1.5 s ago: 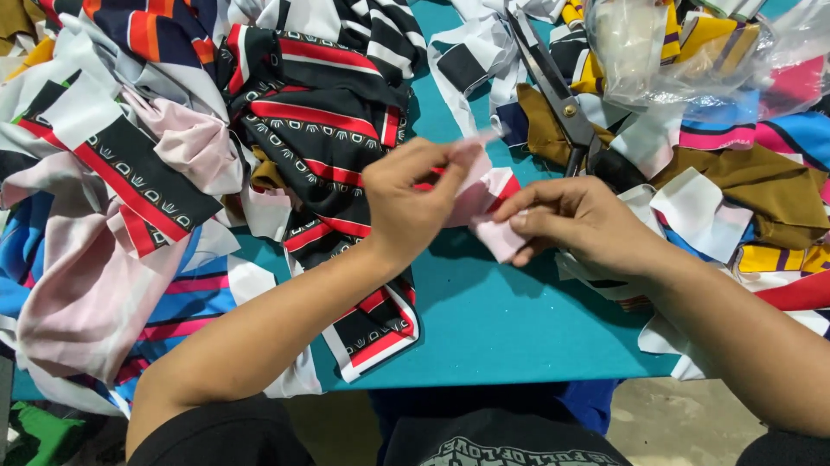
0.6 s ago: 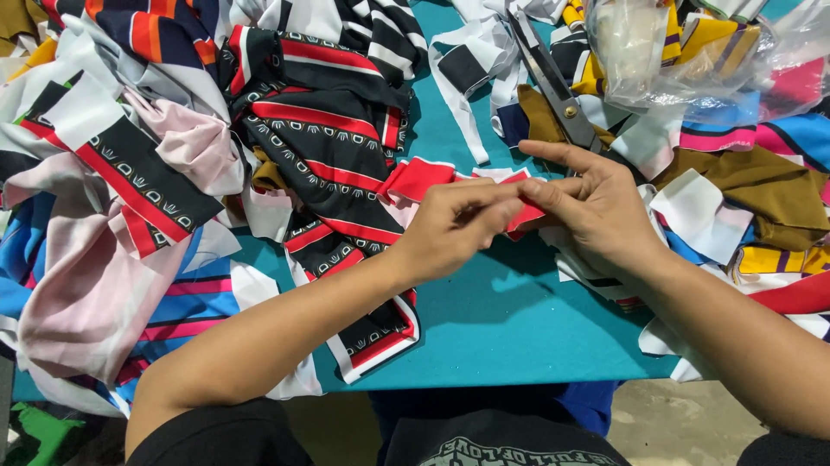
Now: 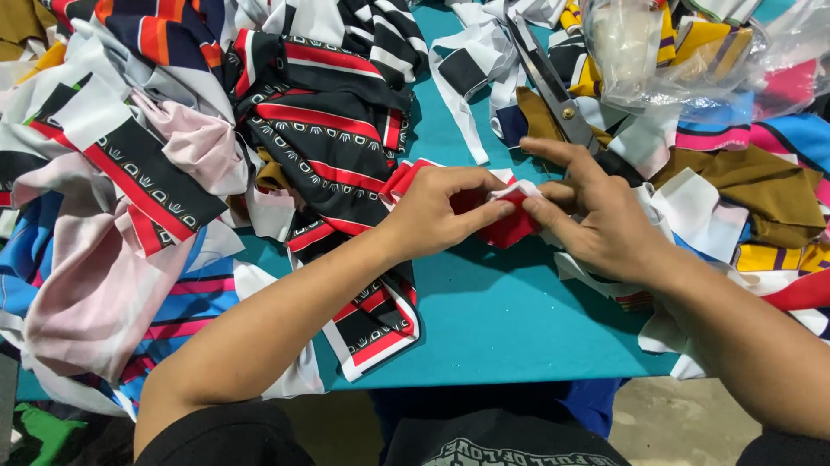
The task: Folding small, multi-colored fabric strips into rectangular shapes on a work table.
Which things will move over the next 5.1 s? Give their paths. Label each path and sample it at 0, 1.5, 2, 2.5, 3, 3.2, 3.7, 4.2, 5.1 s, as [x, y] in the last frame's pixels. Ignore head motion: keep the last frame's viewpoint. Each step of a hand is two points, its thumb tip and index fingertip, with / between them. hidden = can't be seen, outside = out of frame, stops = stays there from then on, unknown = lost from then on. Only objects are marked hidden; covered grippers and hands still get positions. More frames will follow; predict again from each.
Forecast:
red fabric strip with white edges: [499, 214] [490, 215] [490, 215] [492, 223] [493, 217] [496, 213] [497, 210] [499, 205] [514, 202]
left hand: [510, 204]/[513, 194] [498, 212]/[498, 201] [495, 199]/[503, 183] [504, 208]/[509, 183] [499, 202]/[509, 181] [495, 201]/[507, 184] [500, 205]/[502, 194] [503, 214]/[506, 194] [501, 206]/[498, 183]
right hand: [530, 206]/[523, 142] [550, 216]/[560, 195] [513, 214]/[504, 180] [517, 210]/[517, 201] [520, 209]/[518, 180] [518, 209]/[517, 184] [523, 195]/[515, 188] [529, 204]/[520, 198] [546, 183]/[535, 181]

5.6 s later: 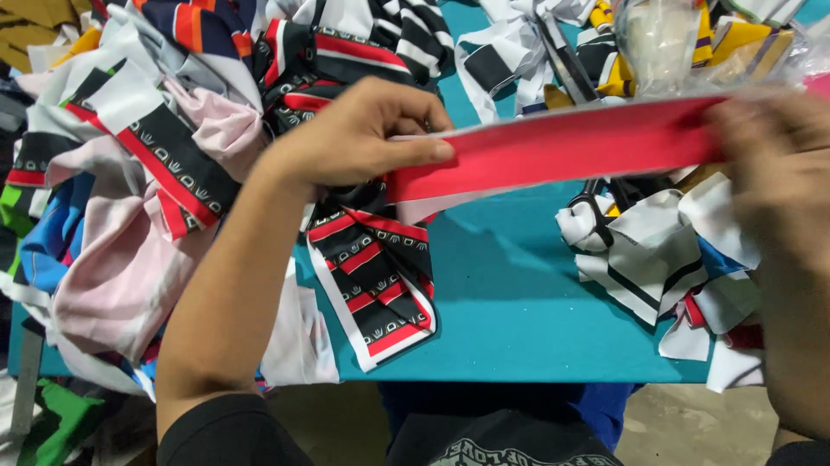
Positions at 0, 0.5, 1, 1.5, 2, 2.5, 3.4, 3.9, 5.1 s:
red fabric strip with white edges: [564, 146] [600, 144] [564, 216] [573, 182] [578, 196] [580, 183] [557, 185] [441, 195] [492, 189]
left hand: [438, 159]/[451, 151] [404, 158]/[412, 162] [350, 220]/[363, 221] [375, 176]/[380, 138] [422, 191]/[421, 177] [474, 163]/[486, 171] [454, 182]/[457, 180] [412, 173]/[400, 197] [429, 182]/[406, 191]
right hand: [727, 104]/[713, 107] [798, 91]/[783, 87] [760, 189]/[746, 198] [763, 168]/[757, 160] [734, 166]/[731, 165] [742, 156]/[734, 164] [669, 146]/[679, 177] [457, 181]/[448, 161] [557, 184]/[577, 183]

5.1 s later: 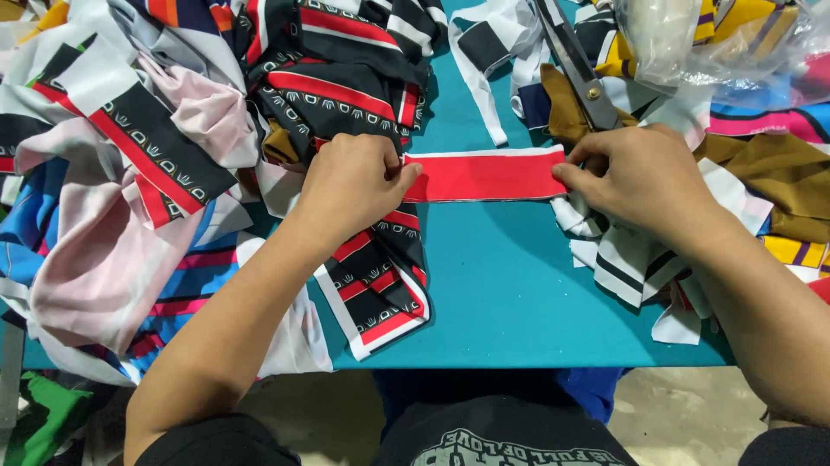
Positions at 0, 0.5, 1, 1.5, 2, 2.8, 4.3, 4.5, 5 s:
red fabric strip with white edges: [485, 176] [513, 166] [534, 171] [472, 194] [492, 185] [480, 209] [542, 169] [533, 186] [517, 192]
left hand: [421, 169]/[397, 178] [440, 188]/[445, 177] [457, 214]/[470, 207] [451, 194]/[462, 196] [459, 193]/[453, 195] [479, 211]/[488, 195] [474, 127]/[487, 135] [481, 117]/[490, 121] [502, 136]/[495, 148]
right hand: [552, 170]/[571, 169] [582, 151]/[596, 151] [605, 133]/[608, 132] [482, 192]/[475, 179] [534, 153]/[550, 147] [500, 193]/[495, 182] [549, 137]/[556, 124] [530, 153]/[533, 141] [513, 168]/[511, 155]

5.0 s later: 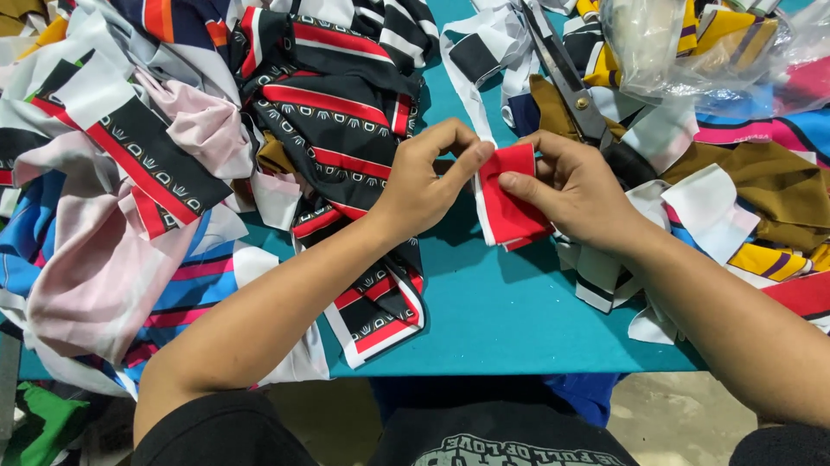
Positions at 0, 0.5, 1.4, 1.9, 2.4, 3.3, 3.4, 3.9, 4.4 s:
red fabric strip with white edges: [508, 201] [499, 199] [510, 185] [513, 181] [507, 183] [511, 184] [511, 183] [498, 179] [495, 170]
left hand: [491, 147]/[485, 159] [504, 170]/[488, 113] [496, 160]/[495, 145] [482, 156]/[481, 147] [498, 176]/[501, 156] [500, 173]/[509, 148] [495, 169]/[505, 148] [479, 167]/[489, 153] [493, 163]/[500, 141]
right hand: [504, 178]/[502, 164] [500, 178]/[495, 162] [512, 156]/[507, 142] [529, 151]/[514, 147] [535, 158]/[491, 155] [540, 158]/[497, 166] [539, 159]/[497, 166] [515, 170]/[501, 128] [514, 166]/[492, 148]

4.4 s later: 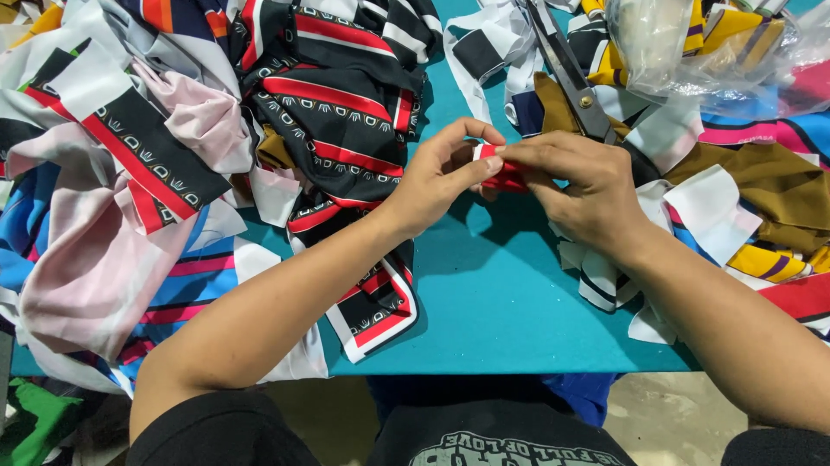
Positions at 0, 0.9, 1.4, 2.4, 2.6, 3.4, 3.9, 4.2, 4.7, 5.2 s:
red fabric strip with white edges: [501, 168] [508, 150] [713, 52] [675, 46] [666, 60] [686, 48] stops
white fabric strip with black stripe: [602, 277] [602, 277] [602, 277] [602, 277] [602, 277] [660, 233] [614, 240] [528, 211] [431, 231] [508, 204]
clear plastic bag: [716, 54] [716, 54] [716, 54] [683, 45] [702, 66] [742, 69] stops
left hand: [499, 160]/[505, 139] [504, 161]/[508, 140] [515, 178]/[511, 185] [669, 75]/[633, 95] [664, 103]/[645, 130] [614, 287]/[638, 254] [568, 242]/[591, 243] [473, 204]/[500, 196] [345, 221]/[353, 218] [477, 215]/[505, 180]
right hand: [519, 164]/[498, 146] [515, 164]/[510, 134] [718, 80]/[793, 31] [677, 71]/[688, 54] [675, 57]/[665, 41] [742, 241]/[770, 167] [612, 257]/[618, 243] [552, 236]/[540, 206] [519, 198]/[498, 194] [557, 213]/[565, 189]

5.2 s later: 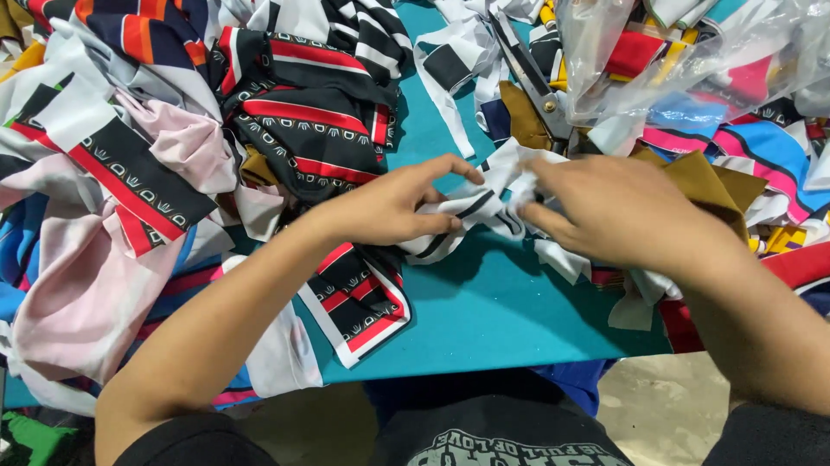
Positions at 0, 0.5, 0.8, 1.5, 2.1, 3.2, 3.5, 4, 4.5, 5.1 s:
white fabric strip with black stripe: [480, 205] [469, 205] [458, 190] [471, 171] [471, 195] [455, 179] [466, 185] [457, 190] [470, 207] [389, 134]
left hand: [455, 217]/[479, 182] [460, 206]/[475, 182] [448, 157]/[450, 121] [433, 147]/[448, 129] [469, 180]/[453, 184] [473, 181]/[454, 186] [473, 186]/[470, 174] [456, 168]/[450, 177] [476, 189]/[473, 182] [285, 41]/[304, 48]
right hand: [528, 210]/[535, 187] [521, 189]/[485, 137] [489, 200]/[476, 179] [489, 185]/[481, 179] [474, 225]/[466, 139] [463, 228]/[471, 182] [464, 227]/[471, 183] [475, 193]/[486, 186] [461, 237]/[453, 230] [496, 236]/[462, 200]

